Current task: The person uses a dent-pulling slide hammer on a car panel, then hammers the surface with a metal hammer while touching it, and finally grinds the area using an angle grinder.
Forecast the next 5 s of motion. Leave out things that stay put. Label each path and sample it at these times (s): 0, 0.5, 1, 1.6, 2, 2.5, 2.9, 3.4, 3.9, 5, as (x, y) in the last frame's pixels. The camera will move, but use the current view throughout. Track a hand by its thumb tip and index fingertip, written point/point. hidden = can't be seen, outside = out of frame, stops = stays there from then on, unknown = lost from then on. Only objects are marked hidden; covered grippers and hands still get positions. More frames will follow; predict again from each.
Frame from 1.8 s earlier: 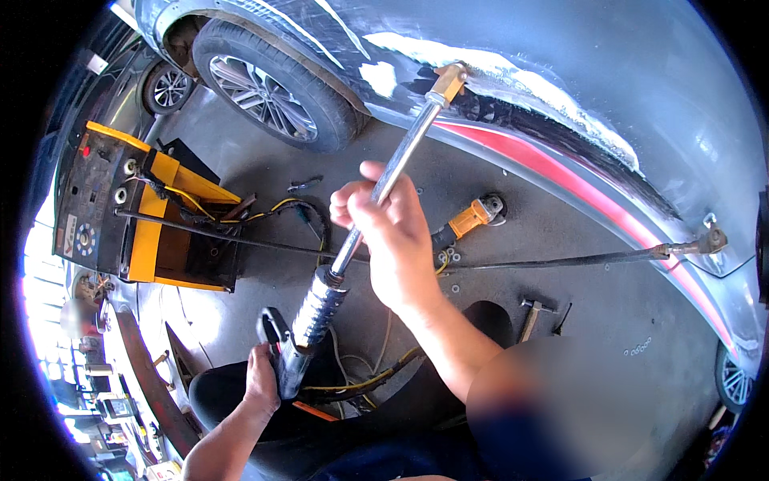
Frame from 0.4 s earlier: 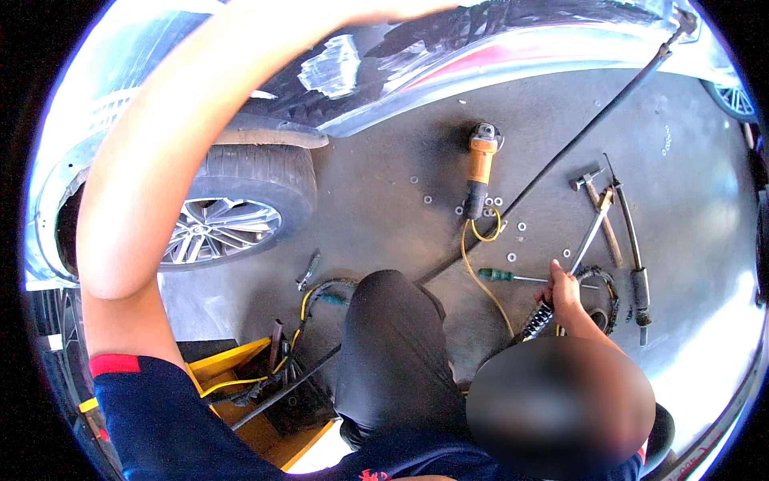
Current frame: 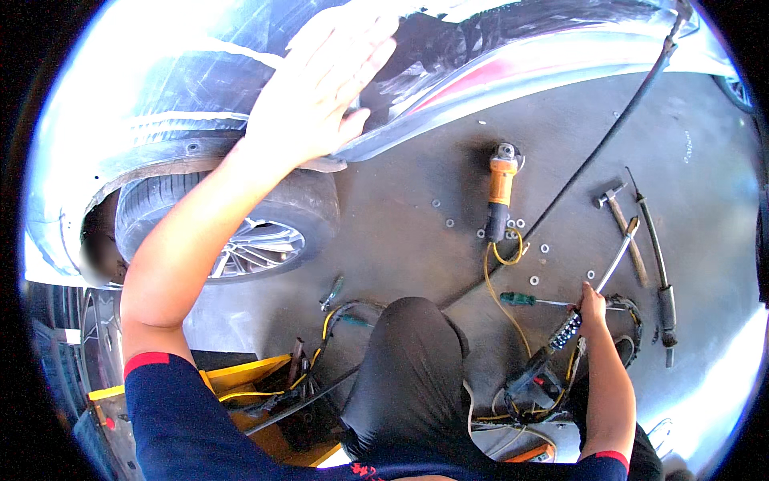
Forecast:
chrome dent-pulling slide hammer with spring and brass tip: (576, 317) (569, 319) (567, 321) (555, 322) (555, 322) (552, 326) (547, 327) (538, 333) stops
left hand: (361, 109)/(389, 41) (348, 83)/(350, 0) (406, 99)/(432, 30) (487, 51)/outside (418, 112)/(472, 67) (390, 96)/(432, 34) (367, 134)/(409, 83) (436, 106)/(467, 64) (487, 46)/(544, 20) (481, 66)/(536, 26)
right hand: (584, 281)/(579, 294) (579, 284)/(574, 295) (579, 285)/(575, 299) (560, 295)/(559, 300) (562, 298)/(563, 301) (557, 302)/(566, 301) (550, 303)/(561, 301) (544, 305)/(555, 300) stops

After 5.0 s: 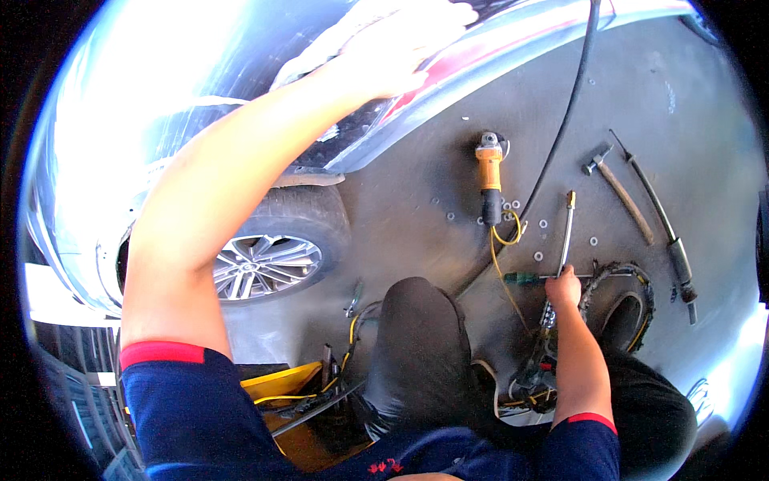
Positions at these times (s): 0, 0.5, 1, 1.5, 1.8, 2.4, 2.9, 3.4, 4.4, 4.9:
metal hammer with wooden handle: (619, 189) (619, 189) (611, 191) (484, 170) (399, 136) (394, 140) (387, 125) (385, 120) (400, 117) (398, 96)
left hand: (427, 69)/(462, 19) (386, 105)/(422, 50) (405, 91)/(440, 41) (333, 107)/(369, 47) (296, 114)/(328, 58) unknown
right hand: (553, 278)/(564, 273) (590, 231)/(598, 218) (611, 211)/(617, 204) (440, 187)/(434, 197) (345, 179)/(348, 190) (332, 176)/(336, 174) (336, 170)/(341, 167) (341, 170)/(346, 167) (349, 163)/(354, 165) (362, 147)/(366, 149)

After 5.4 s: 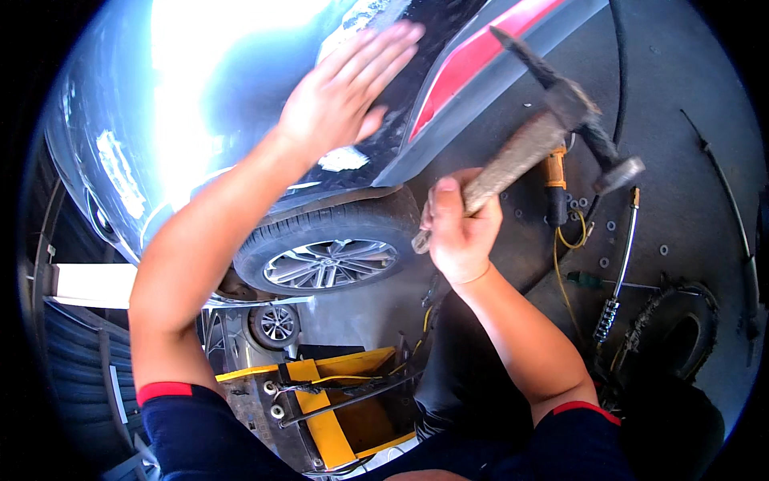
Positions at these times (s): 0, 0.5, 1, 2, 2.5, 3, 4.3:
metal hammer with wooden handle: (523, 153) (525, 154) (460, 134) (439, 141) (450, 134) (453, 124) (478, 102)
left hand: (382, 106)/(406, 43) (405, 103)/(433, 43) (361, 159)/(382, 106) (365, 159)/(384, 104) unknown
right hand: (439, 181)/(444, 188) (455, 186)/(460, 194) (408, 185)/(409, 185) (401, 186)/(408, 183) (404, 180)/(412, 178) (408, 174)/(413, 172) (423, 150)/(424, 146)

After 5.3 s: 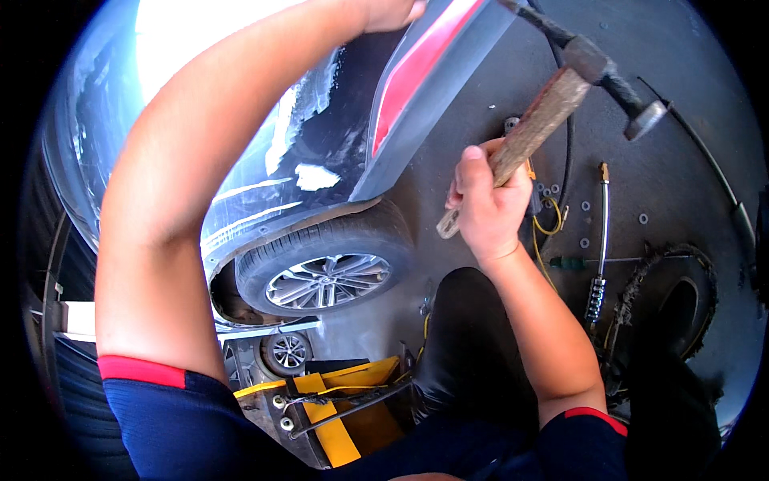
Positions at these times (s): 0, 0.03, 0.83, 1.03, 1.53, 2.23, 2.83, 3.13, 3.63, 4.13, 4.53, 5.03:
metal hammer with wooden handle: (541, 118) (549, 119) (516, 162) (532, 171) (524, 181) (657, 201) (633, 203) (634, 201) (636, 180) stops
left hand: outside outside (327, 213)/(332, 169) (348, 184)/(351, 133) (373, 161)/(364, 112) (324, 175)/(286, 142) (320, 122)/(273, 79) (322, 136)/(275, 95) (328, 115)/(285, 69) (347, 92)/(314, 29) (350, 36)/outside (372, 42)/outside
right hand: (467, 149)/(472, 161) (471, 151)/(475, 162) (477, 187)/(483, 194) (497, 190)/(502, 197) (515, 197)/(524, 193) (646, 213)/(657, 212) (631, 223)/(642, 216) (629, 218)/(641, 211) (634, 200)/(645, 183) (547, 188)/(552, 168) (581, 196)/(600, 177) (628, 208)/(647, 201)

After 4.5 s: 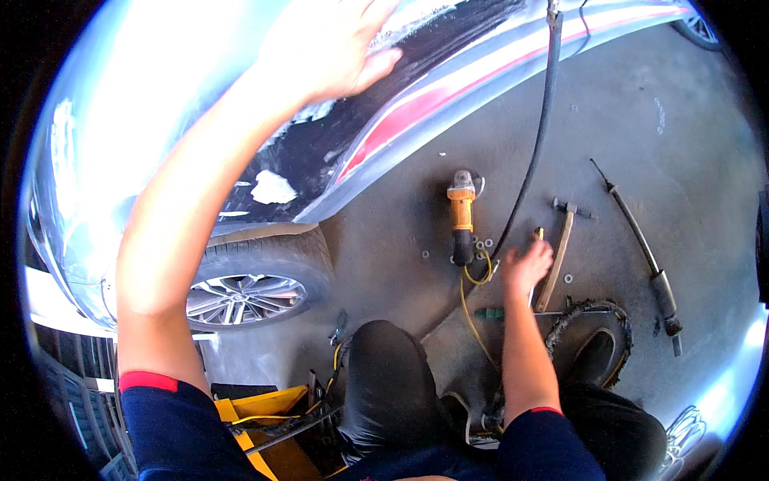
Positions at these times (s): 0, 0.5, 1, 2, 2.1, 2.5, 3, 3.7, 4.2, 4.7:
metal hammer with wooden handle: (561, 250) (564, 245) (582, 213) (430, 129) (430, 129) (441, 121) (444, 117) (467, 137) (402, 132) (407, 145)
left hand: (379, 51)/outside (400, 68)/outside (332, 106)/(356, 31) unknown
right hand: (512, 252)/(533, 237) (552, 266)/(571, 262) (538, 218)/(535, 225) (418, 140)/(425, 143) (418, 140)/(423, 145) (425, 135)/(432, 136) (427, 135)/(438, 143) (433, 164)/(439, 172) (394, 157)/(410, 163) (396, 161)/(413, 167)

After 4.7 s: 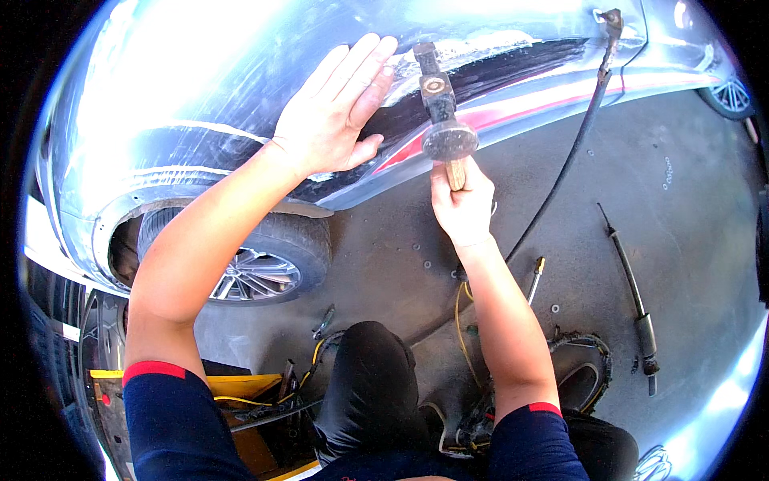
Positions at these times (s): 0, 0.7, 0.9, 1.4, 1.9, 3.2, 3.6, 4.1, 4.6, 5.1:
metal hammer with wooden handle: (453, 154) (483, 144) (487, 142) (497, 169) (572, 295) (561, 288) stops
orange angle grinder: (468, 235) (468, 235) (468, 235) (468, 235) (468, 235) (391, 255) (360, 233) (348, 200) stops
left hand: (372, 135)/(389, 67) (377, 135)/(393, 64) (378, 136)/(393, 63) (397, 120)/(419, 50) (451, 112)/(470, 52) (382, 321)/(358, 281) (363, 318)/(339, 280) (347, 274)/(317, 234) (344, 266)/(314, 221) (358, 267)/(323, 223)
right hand: (436, 167)/(449, 176) (460, 155)/(468, 159) (462, 151)/(465, 157) (475, 176)/(481, 178) (569, 299)/(579, 298) (375, 274)/(379, 232) (332, 255)/(337, 222) (304, 229)/(309, 199) (298, 216)/(306, 194) (310, 215)/(317, 192)

